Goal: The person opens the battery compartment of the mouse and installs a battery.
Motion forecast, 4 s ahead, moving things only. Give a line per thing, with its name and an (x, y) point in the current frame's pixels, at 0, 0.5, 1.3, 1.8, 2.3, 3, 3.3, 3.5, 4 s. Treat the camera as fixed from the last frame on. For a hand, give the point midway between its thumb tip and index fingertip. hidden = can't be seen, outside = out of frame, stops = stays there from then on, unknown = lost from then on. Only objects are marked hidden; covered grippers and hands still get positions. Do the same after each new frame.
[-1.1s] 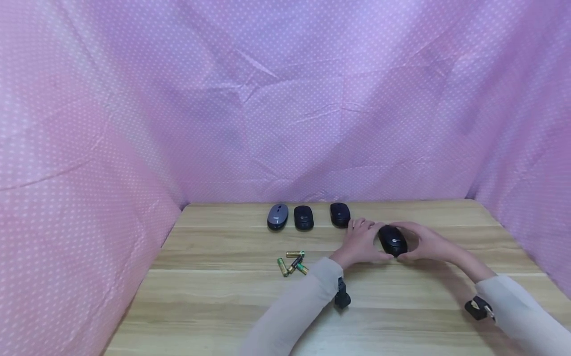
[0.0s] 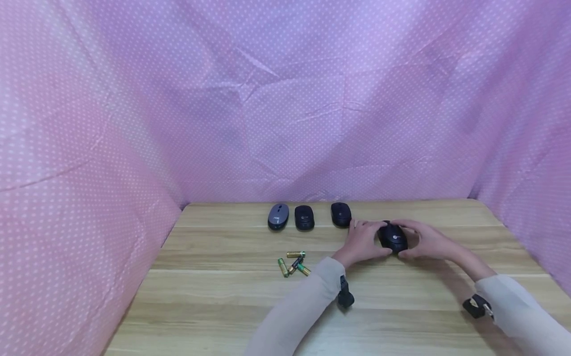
black wireless mouse: (393, 237) (385, 228) (345, 222) (325, 217) (315, 214) (308, 222) (307, 227) stops
left hand: (391, 238) (381, 228) (344, 223) (324, 217) (313, 214) (306, 217) stops
right hand: (396, 240) (388, 231) (347, 222) (329, 216) (321, 209) (314, 207) (315, 213) stops

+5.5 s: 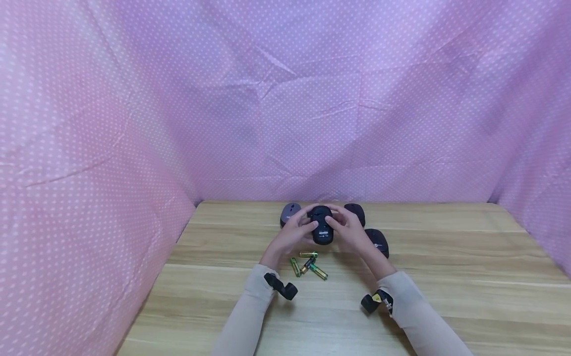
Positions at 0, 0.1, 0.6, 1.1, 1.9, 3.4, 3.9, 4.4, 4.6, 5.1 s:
black wireless mouse: (322, 225) (322, 226) (319, 229) (318, 229) (301, 218) (305, 213) stops
black battery cover: (323, 212) (323, 212) (325, 215) (324, 209) (328, 233) (329, 246) (327, 244) stops
left hand: (317, 215) (317, 215) (317, 218) (315, 220) (296, 207) stops
right hand: (324, 213) (325, 214) (325, 215) (330, 209) (333, 233) (333, 247) (333, 247) (332, 245) (326, 240) (312, 252)

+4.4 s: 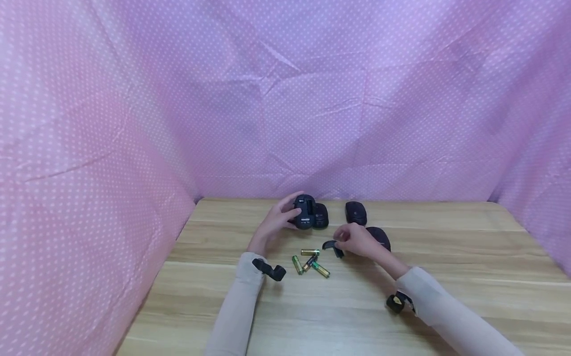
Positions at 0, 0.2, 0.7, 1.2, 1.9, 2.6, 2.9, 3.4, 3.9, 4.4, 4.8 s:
black wireless mouse: (303, 212) (302, 211) (305, 212) (305, 213) (307, 214) (306, 213) (307, 213) (310, 215) (312, 216) (314, 218) (316, 220)
gold and green AA battery: (310, 252) (310, 252) (310, 252) (310, 252) (310, 253) (310, 247) (314, 241) (322, 217) (323, 210) stops
left hand: (299, 202) (298, 201) (300, 202) (301, 203) (303, 204) (302, 203) (303, 203) (306, 204) (308, 206) (311, 207) (314, 209)
right hand: (334, 244) (329, 239) (315, 251) (314, 255) (315, 255) (313, 247) (316, 239) (326, 212) (328, 205) (325, 207) (325, 208)

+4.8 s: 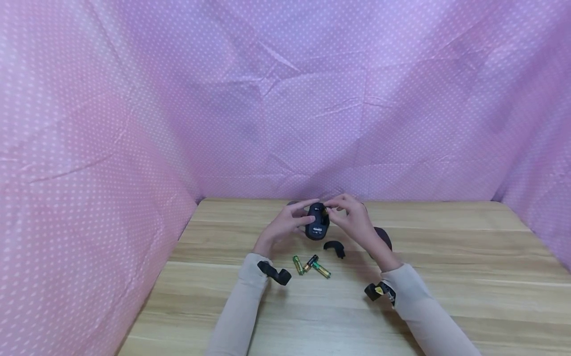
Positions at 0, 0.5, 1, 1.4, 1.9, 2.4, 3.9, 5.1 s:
left hand: (315, 210) (317, 209) (315, 206) (317, 206) (318, 206) (316, 208) (306, 203) (308, 206)
right hand: (325, 209) (325, 210) (325, 205) (326, 205) (327, 207) (325, 207) (330, 248) (336, 251)

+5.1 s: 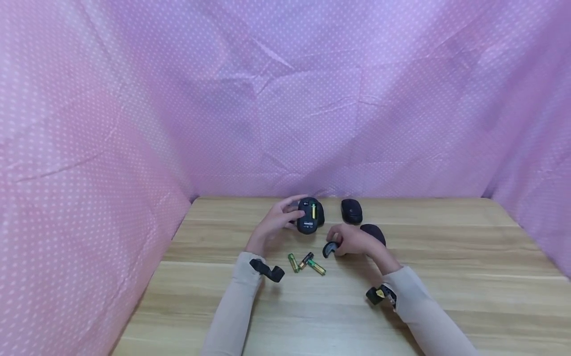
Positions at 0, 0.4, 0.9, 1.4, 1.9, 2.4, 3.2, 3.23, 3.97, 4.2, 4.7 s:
black wireless mouse: (308, 216) (309, 216) (313, 220) (321, 224) (324, 225) (324, 224) stops
black battery cover: (330, 247) (331, 244) (329, 219) (330, 206) (331, 204) (329, 206) stops
gold and green AA battery: (313, 212) (315, 213) (318, 213) (327, 221) (330, 223) (330, 224) hidden hidden hidden hidden hidden
left hand: (304, 206) (305, 207) (309, 210) (318, 213) (320, 214) (320, 214) stops
right hand: (332, 250) (330, 250) (327, 224) (330, 210) (330, 208) (329, 209) (326, 212) stops

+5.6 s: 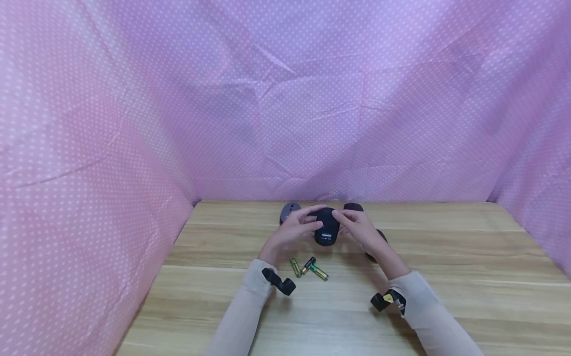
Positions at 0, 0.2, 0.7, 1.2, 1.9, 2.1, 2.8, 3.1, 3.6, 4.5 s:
black wireless mouse: (327, 226) (326, 227) (325, 219) (326, 213) (329, 206) (333, 207) (362, 216) (377, 225) (394, 232) (401, 240)
black battery cover: (328, 215) (328, 215) (327, 207) (328, 201) hidden hidden hidden hidden hidden hidden
left hand: (323, 216) (322, 216) (318, 217) (317, 216) (321, 208) (326, 211) (360, 218) (374, 230) (395, 236) (396, 247)
right hand: (332, 216) (332, 216) (332, 221) (333, 215) (339, 208) (342, 207) (369, 220) (383, 230) (401, 236) (407, 244)

